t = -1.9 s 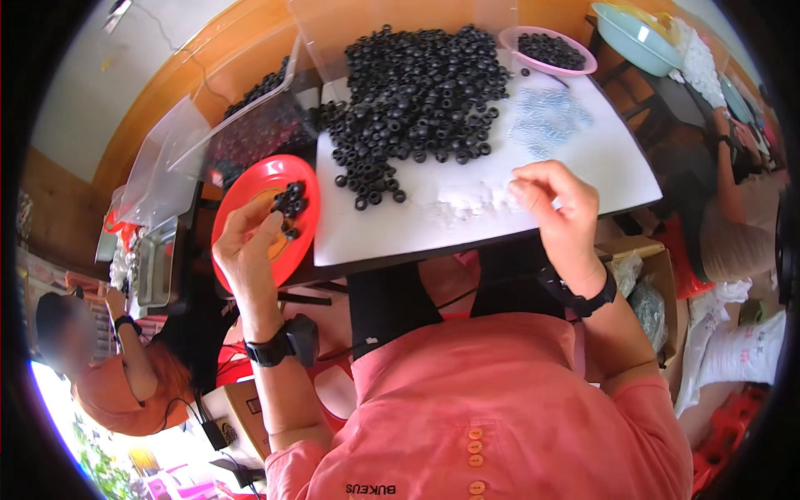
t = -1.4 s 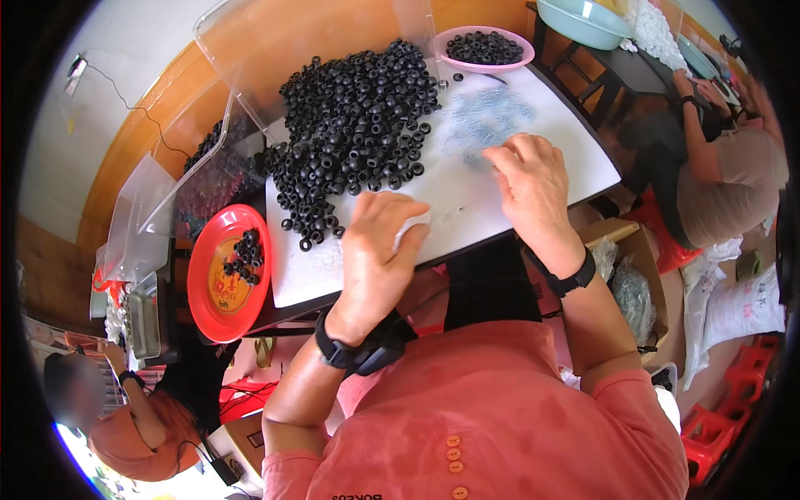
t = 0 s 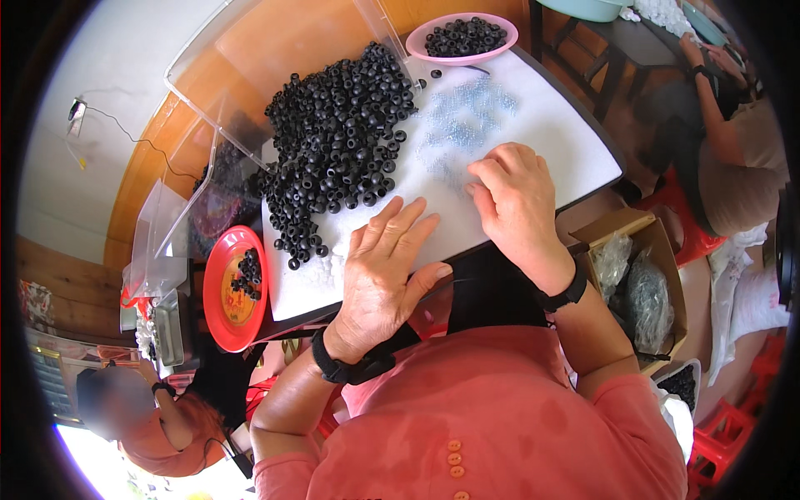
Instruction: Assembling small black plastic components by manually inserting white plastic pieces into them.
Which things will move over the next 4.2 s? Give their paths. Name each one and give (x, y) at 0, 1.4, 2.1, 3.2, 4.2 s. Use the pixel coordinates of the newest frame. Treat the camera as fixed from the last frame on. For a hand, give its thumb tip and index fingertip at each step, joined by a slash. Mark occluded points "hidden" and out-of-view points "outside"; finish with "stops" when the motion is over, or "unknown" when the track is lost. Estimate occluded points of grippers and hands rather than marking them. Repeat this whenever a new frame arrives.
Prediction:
left hand: (446, 272)/(431, 218) (433, 292)/(411, 235) outside (285, 342)/(283, 338) (300, 263)/(295, 254)
right hand: (478, 188)/(477, 178) (480, 182)/(477, 176) (441, 183)/(435, 185) (457, 213)/(450, 212) (454, 214)/(441, 213)

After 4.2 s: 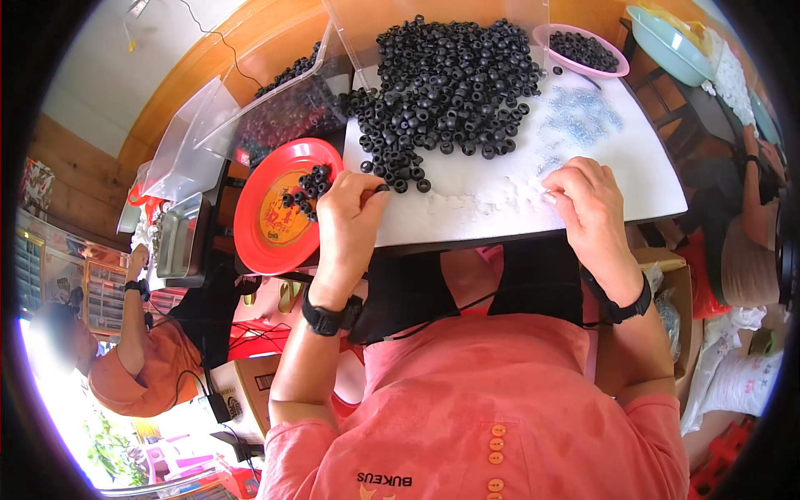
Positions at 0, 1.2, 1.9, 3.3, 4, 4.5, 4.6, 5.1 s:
black plastic bead housing: (381, 187) (467, 219) (454, 225) (439, 244) (444, 200) (453, 206) stops
small black plastic insert: hidden hidden hidden hidden hidden (474, 187) (475, 183) (457, 199)
left hand: (382, 195)/(378, 185) (454, 215)/(472, 207) (440, 220)/(454, 217) (427, 242)/(446, 233) (432, 199)/(451, 189) (445, 206)/(454, 196) (448, 208)/(456, 197) (451, 210)/(459, 196)
right hand: (561, 195)/(554, 190) (477, 229)/(482, 211) (473, 216)/(461, 197) (506, 189)/(501, 188) (492, 197)/(491, 194) (482, 188)/(486, 183) (482, 186)/(486, 178) (469, 198)/(471, 193)

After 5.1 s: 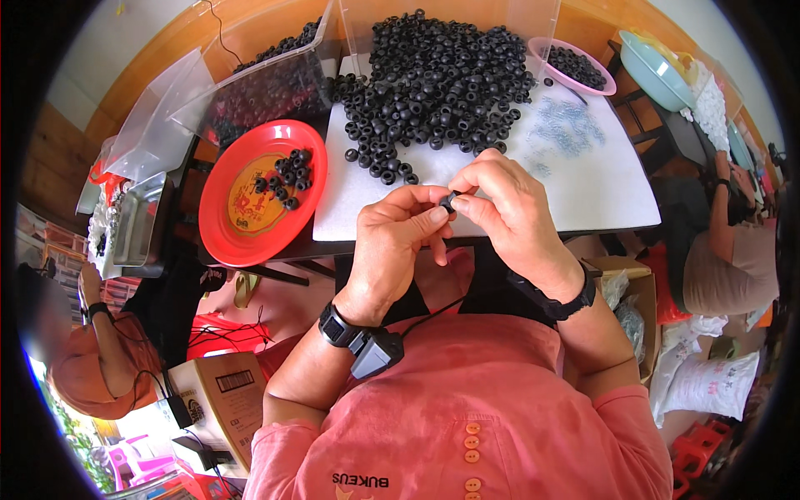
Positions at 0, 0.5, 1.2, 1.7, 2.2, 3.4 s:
black plastic bead housing: (446, 204) (445, 203) (446, 205) (450, 210) (447, 211) (469, 221)
left hand: (441, 207)/(449, 194) (438, 205)/(444, 195) (440, 207)/(442, 197) (447, 213)/(449, 203) (445, 209)/(447, 200) (459, 224)/(466, 221)
right hand: (463, 196)/(467, 191) (451, 200)/(462, 202) (458, 200)/(455, 196) (465, 214)/(469, 206) (462, 215)/(468, 208) (468, 229)/(476, 214)

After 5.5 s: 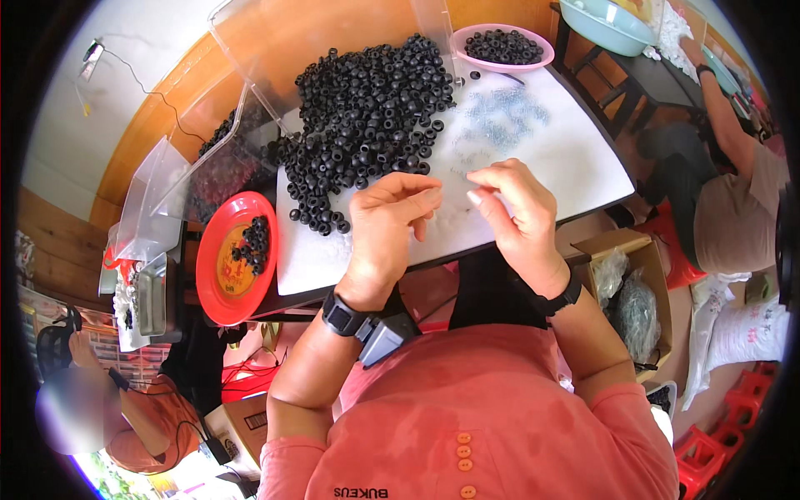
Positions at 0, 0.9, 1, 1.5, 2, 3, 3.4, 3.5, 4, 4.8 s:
left hand: (434, 192)/(437, 187) (420, 209)/(421, 201) (422, 211)/(420, 202) (432, 216)/(427, 207) (420, 206)/(419, 202) (425, 220)/(420, 207) (430, 219)/(426, 211) (430, 217)/(427, 211) (427, 221)/(421, 212) (425, 221)/(421, 216)
right hand: (476, 193)/(481, 183) (429, 204)/(426, 195) (432, 203)/(429, 194) (435, 201)/(434, 184) (432, 205)/(429, 183) (435, 207)/(433, 184) stops

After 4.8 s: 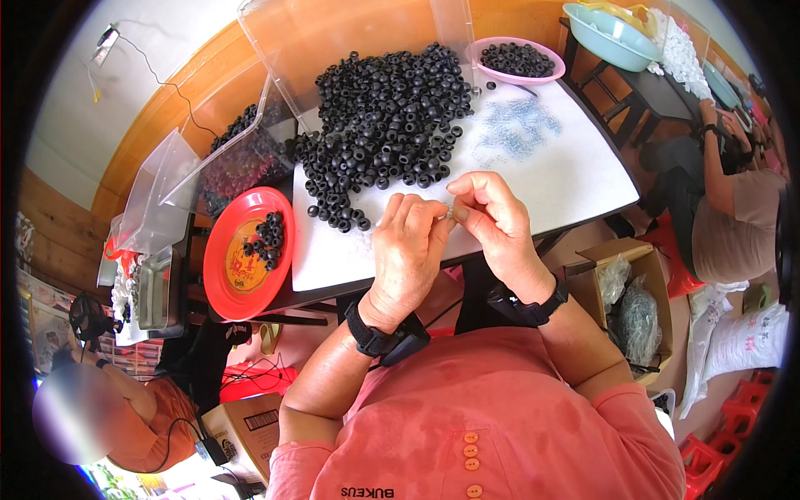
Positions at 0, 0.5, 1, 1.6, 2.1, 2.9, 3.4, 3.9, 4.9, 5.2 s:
tiny metal spring: (450, 214) (449, 212) (448, 216) (453, 214) (449, 214) (474, 196) (490, 191) (451, 235) (441, 231) (441, 230)
left hand: (444, 221)/(441, 216) (447, 221)/(441, 214) (445, 224)/(441, 215) (451, 225)/(448, 214) (450, 226)/(448, 229) (446, 215)/(443, 215) (386, 219)/(387, 208) (442, 241)/(451, 243) (345, 233)/(344, 221) (347, 237)/(343, 226)

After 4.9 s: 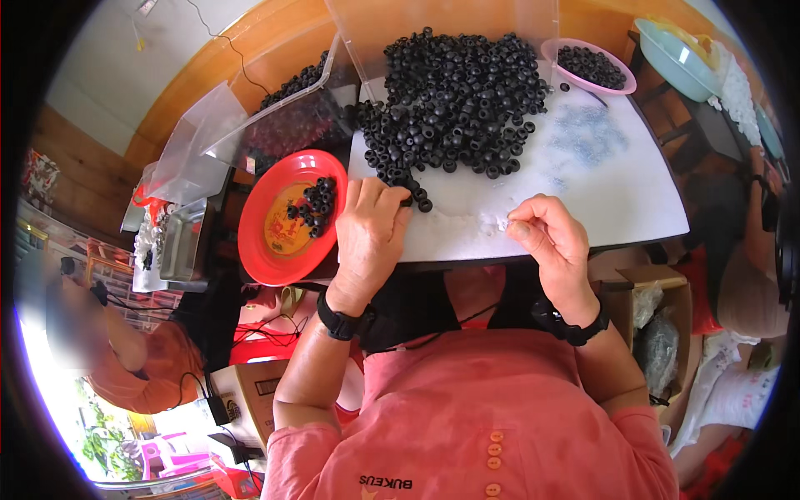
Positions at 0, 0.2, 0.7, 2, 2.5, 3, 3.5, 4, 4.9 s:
tiny metal spring: (505, 225) (505, 224) (448, 231) hidden hidden hidden hidden hidden hidden
black plastic bead housing: (408, 201) (408, 208) (435, 230) (457, 239) (465, 238) (495, 217) (457, 198) (434, 195) (436, 206)
left hand: (402, 210)/(404, 197) (404, 214)/(403, 203) (432, 240)/(431, 225) (451, 242)/(456, 227) (456, 243)/(463, 229) (490, 223)/(494, 214) (453, 209)/(457, 194) (432, 208)/(433, 191) (431, 217)/(436, 202)
right hand: (514, 226)/(517, 218) (512, 224)/(516, 217) (456, 228)/(458, 223) (472, 260)/(452, 220) (479, 267)/(467, 230) unknown

